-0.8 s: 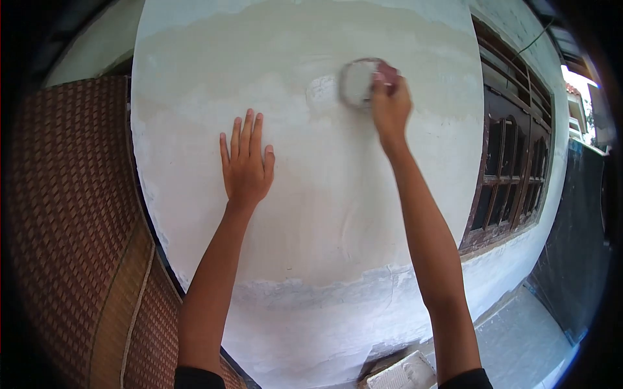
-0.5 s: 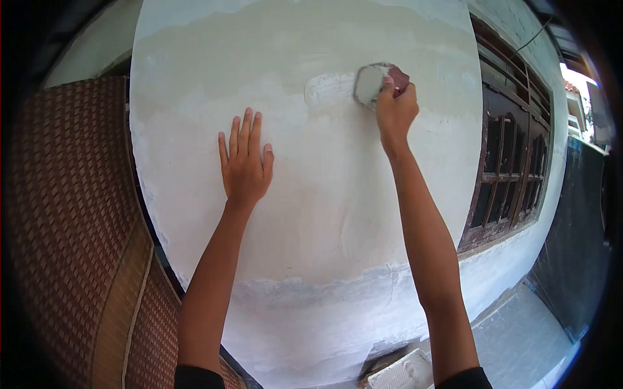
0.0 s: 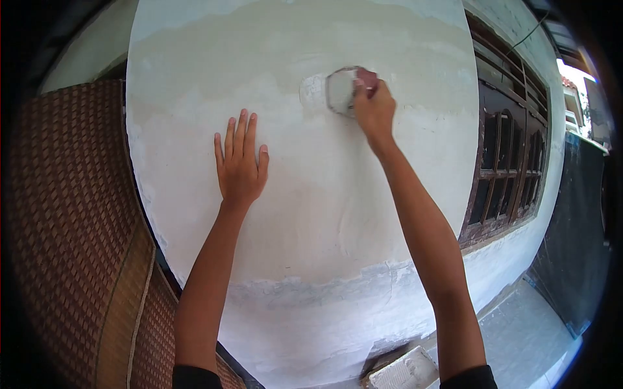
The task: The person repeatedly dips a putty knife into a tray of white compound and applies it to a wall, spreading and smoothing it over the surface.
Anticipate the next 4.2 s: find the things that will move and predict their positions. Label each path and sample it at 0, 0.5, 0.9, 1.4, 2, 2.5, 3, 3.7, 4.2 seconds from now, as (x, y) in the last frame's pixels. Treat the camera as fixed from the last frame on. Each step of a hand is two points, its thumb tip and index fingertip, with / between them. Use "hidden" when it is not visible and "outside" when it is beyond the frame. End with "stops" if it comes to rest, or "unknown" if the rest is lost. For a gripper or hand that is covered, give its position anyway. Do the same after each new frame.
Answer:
putty knife with reddish-brown handle: (350, 89) (365, 77) (361, 63) (321, 92) (359, 83) (329, 91) (400, 97) (429, 144) (428, 246)
left hand: (258, 148)/(254, 117) (258, 147)/(252, 116) (257, 148)/(253, 116) (258, 148)/(254, 117) (260, 148)/(254, 117) (259, 149)/(253, 118) (258, 152)/(252, 121) (278, 172)/(261, 142) (328, 240)/(321, 216)
right hand: (360, 83)/(367, 84) (369, 69)/(375, 74) (361, 56)/(366, 60) (331, 86)/(337, 83) (369, 77)/(371, 78) (342, 84)/(351, 80) (405, 94)/(407, 96) (440, 142)/(434, 141) (439, 243)/(432, 237)

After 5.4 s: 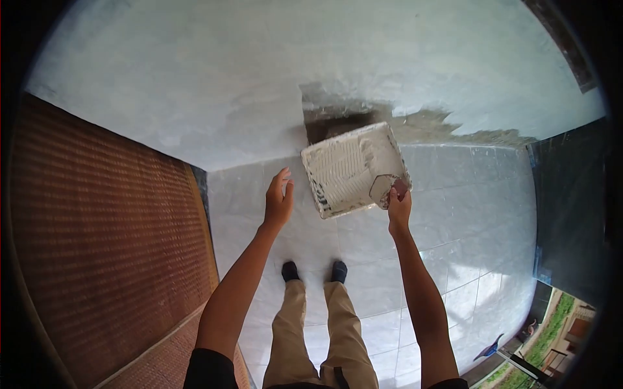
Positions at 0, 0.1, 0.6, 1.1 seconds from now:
putty knife with reddish-brown handle: (387, 191) (385, 189) (378, 163) (375, 164)
left hand: (290, 182)/(287, 168) (297, 192)/(294, 180) (313, 201)/(308, 194) (313, 200)/(313, 195)
right hand: (392, 189)/(394, 184) (390, 187)/(395, 184) (379, 164)/(383, 159) (377, 164)/(378, 160)

